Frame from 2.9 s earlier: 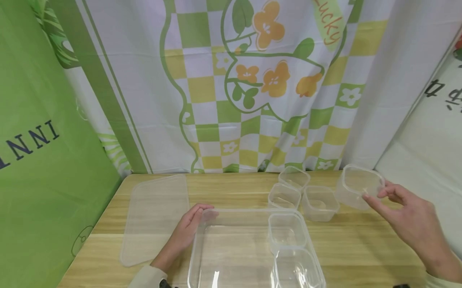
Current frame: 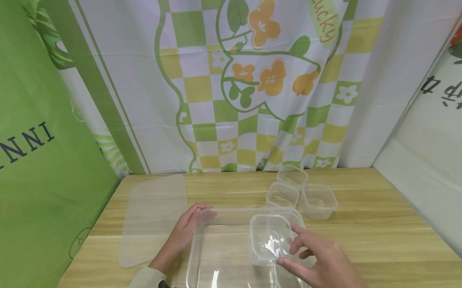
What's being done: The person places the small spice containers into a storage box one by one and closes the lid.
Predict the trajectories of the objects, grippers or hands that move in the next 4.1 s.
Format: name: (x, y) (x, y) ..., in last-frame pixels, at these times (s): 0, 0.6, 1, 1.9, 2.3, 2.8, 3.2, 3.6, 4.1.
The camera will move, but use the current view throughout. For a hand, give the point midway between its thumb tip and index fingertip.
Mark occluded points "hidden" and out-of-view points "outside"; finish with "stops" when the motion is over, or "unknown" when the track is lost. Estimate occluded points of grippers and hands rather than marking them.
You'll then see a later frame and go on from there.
small clear plastic container: (271, 239) (261, 245) (257, 251) (254, 262) (255, 262) (255, 264) stops
right hand: (288, 258) (274, 255) (273, 269) (269, 277) (269, 278) (271, 278) (271, 277) (272, 279) (273, 283)

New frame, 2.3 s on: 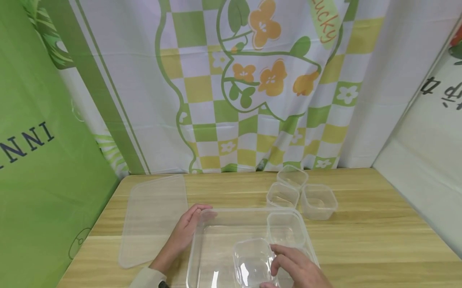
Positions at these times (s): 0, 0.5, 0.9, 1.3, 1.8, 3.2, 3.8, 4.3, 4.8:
right hand: (270, 278) (271, 278) (271, 277) (272, 280) (273, 284) outside (282, 276) (298, 251) (314, 225)

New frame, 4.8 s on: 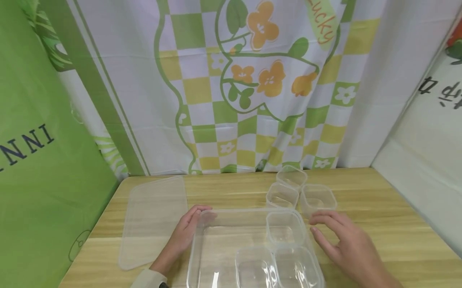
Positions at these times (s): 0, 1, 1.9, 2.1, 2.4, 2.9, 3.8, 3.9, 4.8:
right hand: (313, 225) (330, 199) (326, 196) (327, 198) (327, 200) (327, 204) (329, 208) (329, 208) (333, 210)

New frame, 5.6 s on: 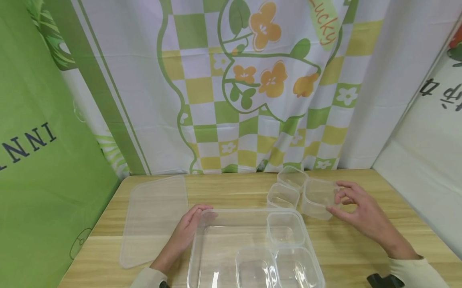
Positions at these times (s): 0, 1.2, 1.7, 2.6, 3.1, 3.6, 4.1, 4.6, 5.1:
small clear plastic container: (320, 199) (305, 197) (290, 200) (264, 211) (256, 216) (253, 222) (251, 224) (251, 228) (251, 230)
right hand: (335, 207) (319, 207) (307, 211) (281, 220) (273, 226) (269, 231) (266, 233) (265, 236) (265, 240)

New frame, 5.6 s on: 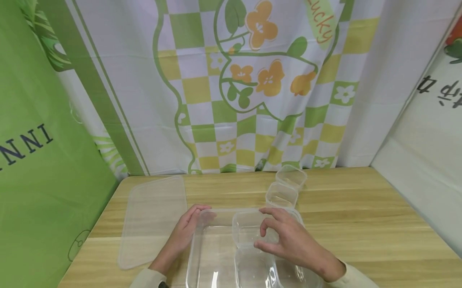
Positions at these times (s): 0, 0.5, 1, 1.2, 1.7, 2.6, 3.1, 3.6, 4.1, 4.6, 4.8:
right hand: (263, 240) (263, 240) (264, 240) (264, 241) (264, 240) (266, 228) (273, 214) (283, 202) (291, 197) (295, 200) (295, 201)

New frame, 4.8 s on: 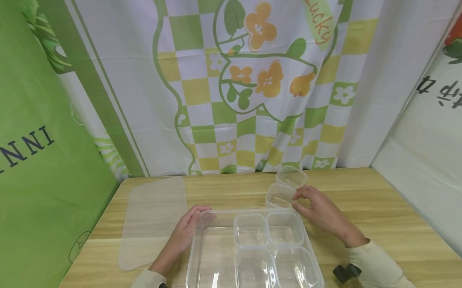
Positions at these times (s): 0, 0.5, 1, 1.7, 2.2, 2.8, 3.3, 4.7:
small clear plastic container: (282, 198) (288, 198) (291, 199) (291, 198) (291, 198) (292, 197) (295, 197) (292, 186)
right hand: (295, 201) (297, 197) (299, 198) (303, 209) (304, 209) (305, 208) (308, 205) (307, 194)

